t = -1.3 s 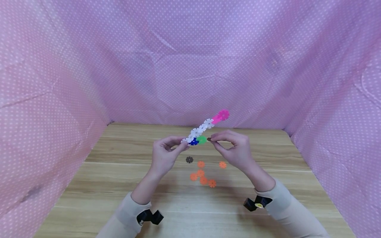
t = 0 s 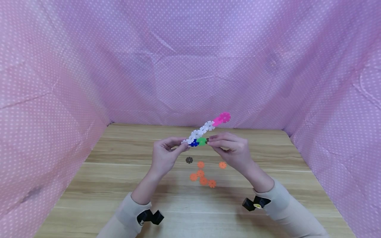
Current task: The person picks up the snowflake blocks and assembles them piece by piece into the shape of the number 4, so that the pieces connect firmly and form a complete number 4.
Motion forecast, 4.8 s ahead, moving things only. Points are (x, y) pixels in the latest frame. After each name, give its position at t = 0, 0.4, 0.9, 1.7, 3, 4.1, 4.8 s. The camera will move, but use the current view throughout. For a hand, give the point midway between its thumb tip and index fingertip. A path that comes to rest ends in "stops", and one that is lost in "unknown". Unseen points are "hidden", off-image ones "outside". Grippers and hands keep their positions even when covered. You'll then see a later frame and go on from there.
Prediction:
multicolored snowflake block assembly: (200, 134) (201, 133) (196, 130) (196, 130) (193, 130) (189, 130) (189, 130)
brown snowflake block: (208, 140) (207, 139) (206, 137) (206, 138) (203, 137) (199, 137) (200, 137)
brown snowflake block: (189, 159) (189, 159) (189, 159) (189, 159) (188, 159) (205, 137) (209, 135)
left hand: (185, 143) (186, 143) (182, 141) (181, 141) (178, 141) stops
right hand: (208, 145) (207, 143) (211, 138) (196, 147) (185, 162) (206, 138) (210, 134)

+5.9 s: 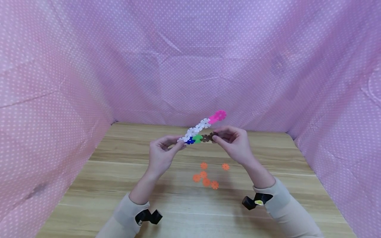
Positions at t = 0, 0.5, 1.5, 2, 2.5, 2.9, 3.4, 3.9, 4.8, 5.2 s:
multicolored snowflake block assembly: (196, 131) (195, 131) (195, 130) (192, 133) (184, 132) stops
brown snowflake block: (206, 138) (205, 139) (205, 138) (204, 141) (195, 139) stops
brown snowflake block: (213, 136) (212, 137) (211, 137) (210, 140) (202, 138) stops
orange snowflake block: (226, 167) (226, 167) (226, 167) (226, 167) (226, 167) (226, 167) (224, 165) (226, 164) (218, 143) (215, 139)
left hand: (181, 142) (181, 142) (185, 140) (195, 141) (186, 140) stops
right hand: (212, 137) (213, 137) (212, 137) (211, 142) (219, 149) (222, 162) (223, 167) (224, 167) (219, 145) (219, 141)

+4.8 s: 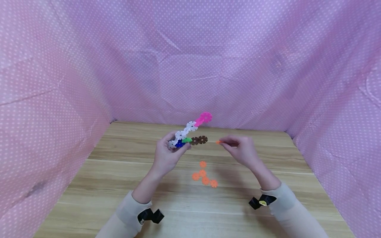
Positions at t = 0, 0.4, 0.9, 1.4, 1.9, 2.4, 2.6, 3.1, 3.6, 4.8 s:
orange snowflake block: (218, 142) (216, 138) (212, 140) stops
right hand: (219, 144) (218, 139) (216, 142) (212, 144) (213, 146) (211, 148) (210, 147) (213, 140) (219, 149) (213, 185)

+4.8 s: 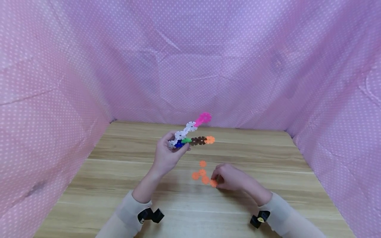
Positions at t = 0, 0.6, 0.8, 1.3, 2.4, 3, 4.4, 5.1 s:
multicolored snowflake block assembly: (185, 133) (185, 133) (184, 133) (185, 133) (188, 135) (189, 135) (193, 143) (191, 153)
brown snowflake block: (195, 141) (195, 141) (194, 141) (196, 141) (198, 143) (198, 144) (203, 148) (201, 150)
orange snowflake block: (214, 183) (215, 178) (215, 169) (222, 149) (223, 142) (221, 143) (220, 133) (206, 130)
left hand: (186, 142) (186, 142) (185, 142) (186, 143) (188, 144) (189, 144) (198, 154) (202, 150)
right hand: (213, 185) (213, 181) (215, 172) (220, 151) (221, 142) (219, 144) (215, 131) (204, 130)

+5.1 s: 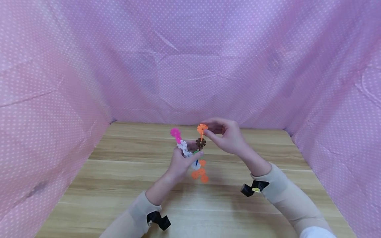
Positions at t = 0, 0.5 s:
multicolored snowflake block assembly: (189, 151) (176, 143)
brown snowflake block: (201, 143) (186, 132)
orange snowflake block: (202, 136) (186, 124)
orange snowflake block: (202, 129) (185, 117)
left hand: (200, 149) (187, 139)
right hand: (202, 129) (204, 161)

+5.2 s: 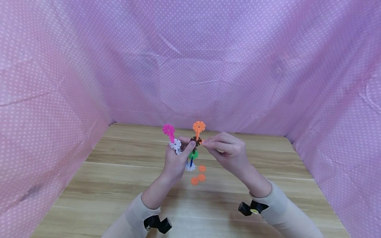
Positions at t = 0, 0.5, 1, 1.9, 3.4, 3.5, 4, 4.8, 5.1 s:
multicolored snowflake block assembly: (182, 151) (183, 152) (185, 153) (172, 149) (176, 153) (176, 153) (176, 153) stops
brown snowflake block: (196, 141) (197, 142) (199, 143) (186, 138) (190, 143) stops
orange snowflake block: (198, 134) (199, 135) (200, 136) (187, 132) (192, 137) stops
orange snowflake block: (199, 126) (200, 127) (202, 128) (188, 124) (193, 128) stops
orange snowflake block: (202, 169) (202, 169) (202, 169) (202, 169) (206, 171) (207, 171) (213, 161) (214, 147) (215, 148)
left hand: (193, 144) (195, 145) (196, 146) (183, 141) (187, 145) stops
right hand: (203, 146) (205, 147) (205, 147) (206, 152) (201, 174) (202, 174) (208, 163) (208, 146) (209, 144)

